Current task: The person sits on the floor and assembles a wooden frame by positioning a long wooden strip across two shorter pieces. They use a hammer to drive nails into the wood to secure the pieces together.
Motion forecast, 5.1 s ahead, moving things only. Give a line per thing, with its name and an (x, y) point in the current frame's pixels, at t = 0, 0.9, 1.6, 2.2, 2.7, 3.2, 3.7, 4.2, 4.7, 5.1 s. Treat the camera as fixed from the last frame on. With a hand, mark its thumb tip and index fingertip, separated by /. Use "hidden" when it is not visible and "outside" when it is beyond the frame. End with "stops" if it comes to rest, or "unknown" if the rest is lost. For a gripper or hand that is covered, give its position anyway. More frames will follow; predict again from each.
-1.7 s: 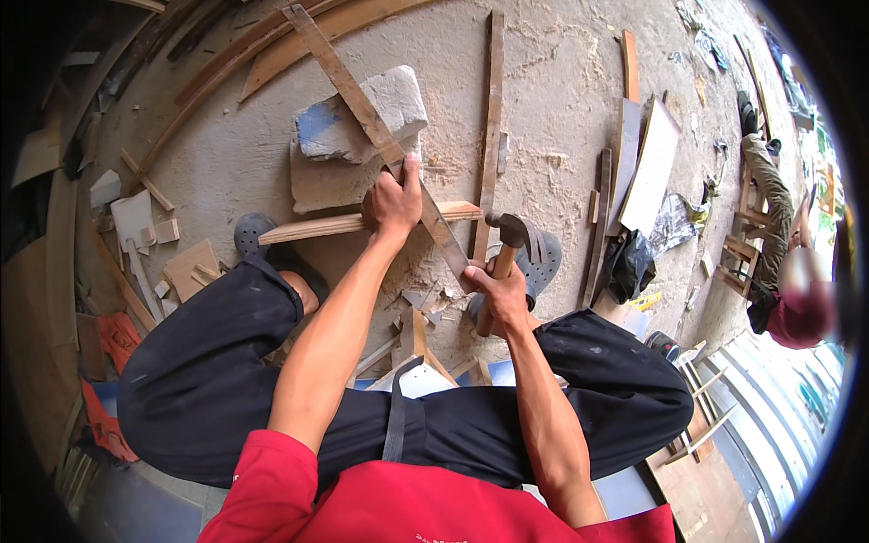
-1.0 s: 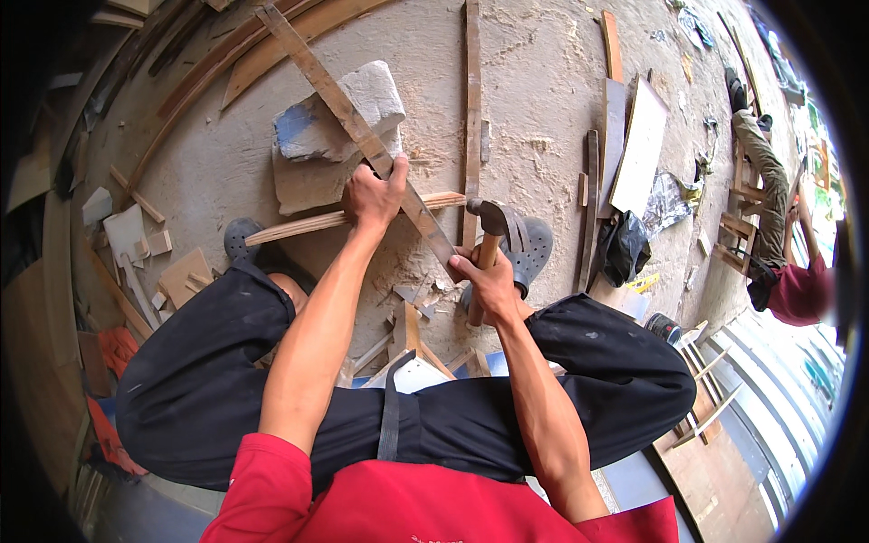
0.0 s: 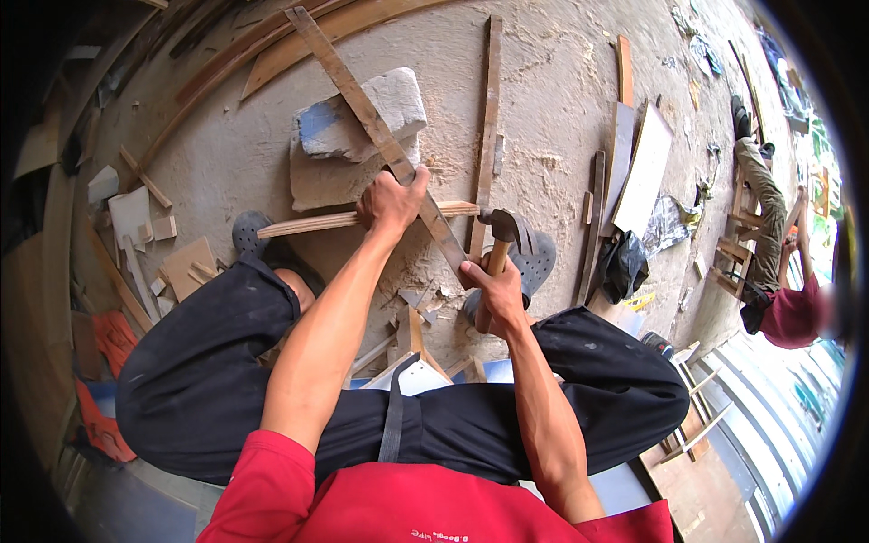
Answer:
claw hammer with wooden handle: (498, 252) (500, 252) (500, 253) (501, 247) (472, 262) (492, 262) (481, 249) (477, 296) (478, 263) (474, 281)
right hand: (465, 264)/(476, 264) (468, 263)/(477, 264) (466, 263)/(476, 262) (480, 251)/(491, 259) (446, 269)/(456, 274) (457, 270)/(462, 271) (463, 260)/(470, 266) (489, 295)/(501, 288) (491, 261)/(497, 261) (491, 266)/(497, 265)

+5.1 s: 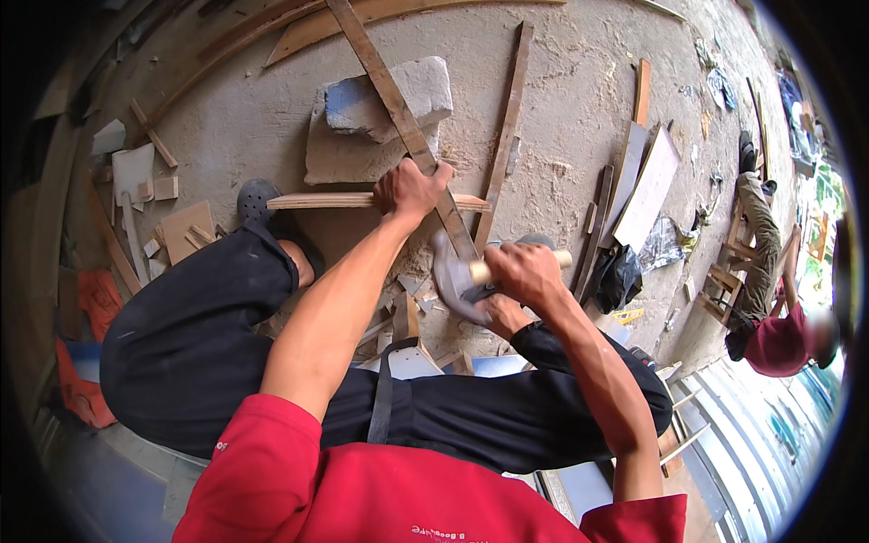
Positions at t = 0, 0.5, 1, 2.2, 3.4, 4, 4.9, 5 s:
claw hammer with wooden handle: (478, 273) (471, 271) (483, 238) (501, 247) (506, 256) (491, 242) (573, 258) (596, 267)
long dark wooden strip: (410, 133) (408, 130) (404, 122) (406, 129) (412, 120) (414, 120) (384, 123) (363, 127)
left hand: (444, 164)/(420, 176) (443, 161)/(418, 175) (442, 148)/(411, 160) (446, 158)/(412, 174) (449, 161)/(424, 172) (451, 160)/(424, 173) (398, 129)/(413, 126) (390, 142)/(407, 124)
right hand: (497, 260)/(502, 260) (487, 265)/(496, 262) (492, 252)/(503, 249) (469, 250)/(476, 255) (471, 252)/(476, 259) (475, 251)/(482, 257) (561, 250)/(533, 254) (587, 266)/(554, 258)

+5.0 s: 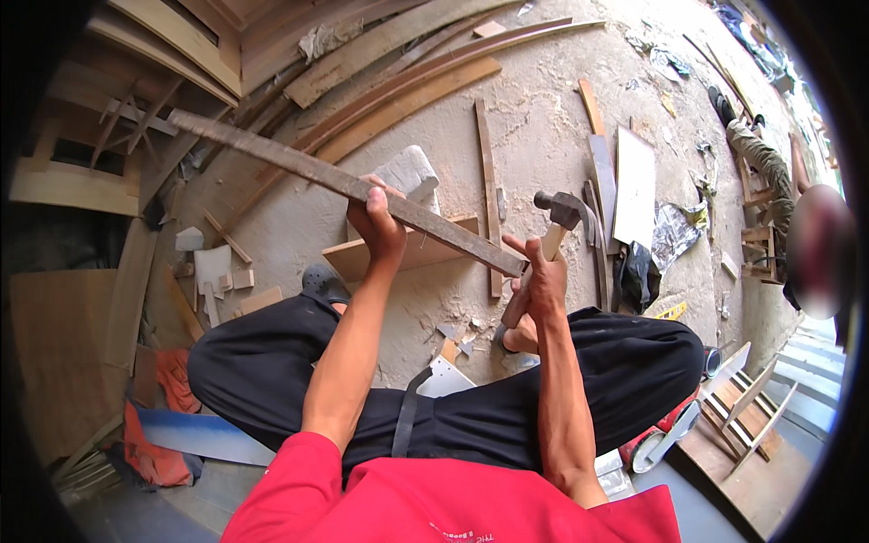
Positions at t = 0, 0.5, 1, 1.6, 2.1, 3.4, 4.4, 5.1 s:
claw hammer with wooden handle: (553, 238) (622, 255) (621, 294) (558, 292) (556, 277) (528, 313) (523, 319) (533, 309)
long dark wooden strip: (356, 187) (365, 215) (464, 264) (443, 294) (450, 287) stops
left hand: (369, 190)/(382, 183) (392, 208)/(402, 185) (421, 240)/(422, 248) (419, 284)/(406, 295) (472, 296)/(467, 280) stops
right hand: (535, 235)/(524, 248) (587, 244)/(591, 243) (601, 278)/(599, 284) (541, 287)/(550, 304) (538, 275)/(549, 291) (512, 313)/(512, 326) (508, 321)/(516, 321) (543, 304)/(550, 304)

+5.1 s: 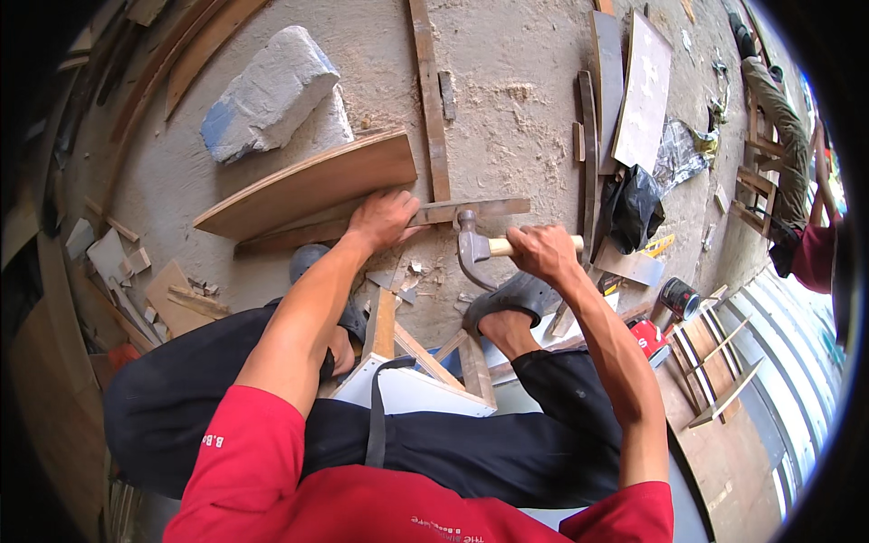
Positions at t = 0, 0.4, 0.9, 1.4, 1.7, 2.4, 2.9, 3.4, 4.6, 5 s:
claw hammer with wooden handle: (497, 247) (488, 264) (479, 228) (477, 215) (475, 210) (473, 193) (482, 245) (483, 246) (504, 213) (507, 228)
long dark wooden strip: (384, 221) (384, 217) (390, 206) (391, 191) (388, 191) (384, 186) (388, 183) (388, 182) (381, 195) (386, 196)
left hand: (418, 227)/(409, 208) (418, 223)/(409, 205) (413, 214)/(401, 198) (405, 205)/(396, 189) (405, 202)/(396, 186) (406, 197)/(394, 182) (410, 190)/(401, 172) (418, 192)/(403, 176) (428, 199)/(409, 183) (432, 197)/(411, 182)
right hand: (511, 241)/(520, 242) (504, 241)/(511, 240) (502, 224)/(509, 225) (494, 227)/(501, 229) (494, 213)/(504, 218) (496, 190)/(505, 194) (494, 209)/(505, 206) (497, 252)/(505, 250) (474, 216)/(479, 217) (470, 228)/(476, 228)

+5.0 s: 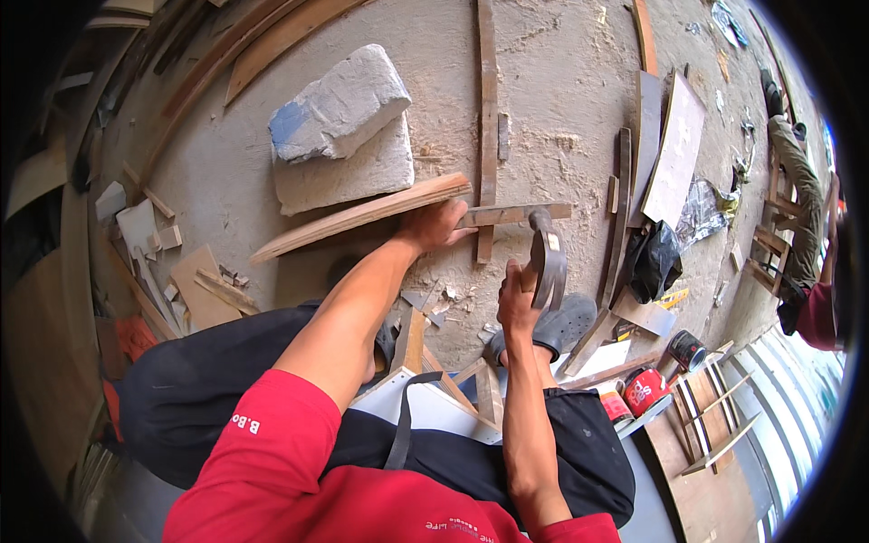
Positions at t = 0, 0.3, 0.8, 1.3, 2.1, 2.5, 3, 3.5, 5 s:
claw hammer with wooden handle: (539, 269) (537, 257) (537, 265) (616, 248) (624, 277) (659, 321) (602, 286) (494, 258) (447, 262)
long dark wooden strip: (432, 223) (430, 222) (431, 223) (430, 231) (369, 264) (392, 277) (307, 250) (307, 153) (370, 118)
left hand: (474, 231)/(456, 214) (474, 230)/(457, 213) (476, 231)/(461, 211) (464, 240)/(458, 220) (430, 281)/(445, 257) (454, 292)/(470, 258) (371, 273)/(353, 230) (323, 183)/(286, 160) (395, 140)/(377, 136)
right hand: (506, 264)/(510, 265) (504, 266)/(508, 269) (507, 266)/(512, 273) (595, 241)/(586, 262) (584, 275)/(596, 260) (625, 308)/(626, 297) (547, 287)/(560, 290) (449, 268)/(462, 260) (408, 276)/(420, 264)

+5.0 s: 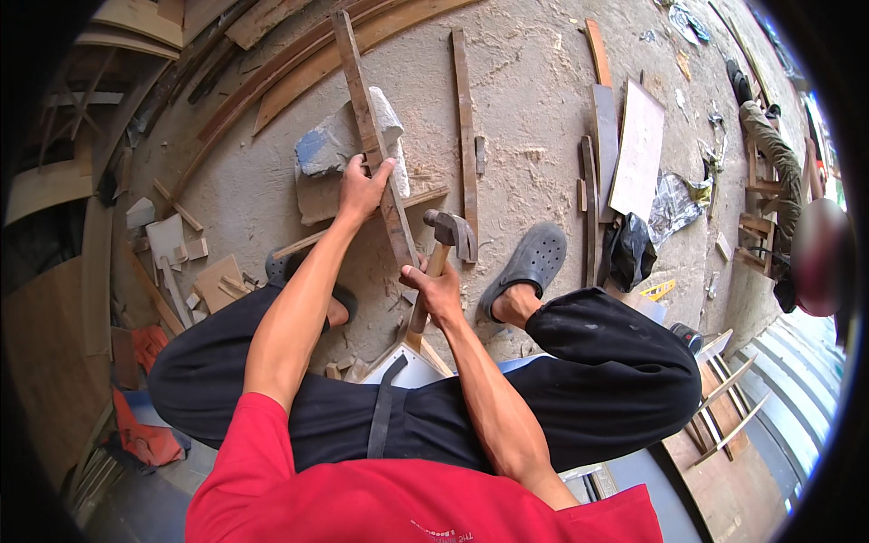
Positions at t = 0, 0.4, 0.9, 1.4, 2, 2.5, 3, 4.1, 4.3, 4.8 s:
claw hammer with wooden handle: (439, 258) (444, 258) (452, 255) (488, 238) (487, 230) (485, 241) stops
long dark wooden strip: (372, 144) (376, 144) (382, 144) (359, 163) (355, 164) (361, 161) stops
left hand: (392, 160)/(379, 159) (398, 165)/(379, 162) (406, 164)/(387, 169) (396, 176)/(376, 188) (393, 174)/(373, 191) (394, 176)/(375, 189) (394, 174)/(373, 190) (407, 160)/(396, 164) (413, 162)/(399, 171) (414, 163)/(398, 172)
right hand: (406, 269)/(416, 262) (412, 269)/(422, 262) (421, 266)/(430, 260) (458, 250)/(464, 251) (459, 243)/(467, 246) (456, 253)/(462, 249) stops

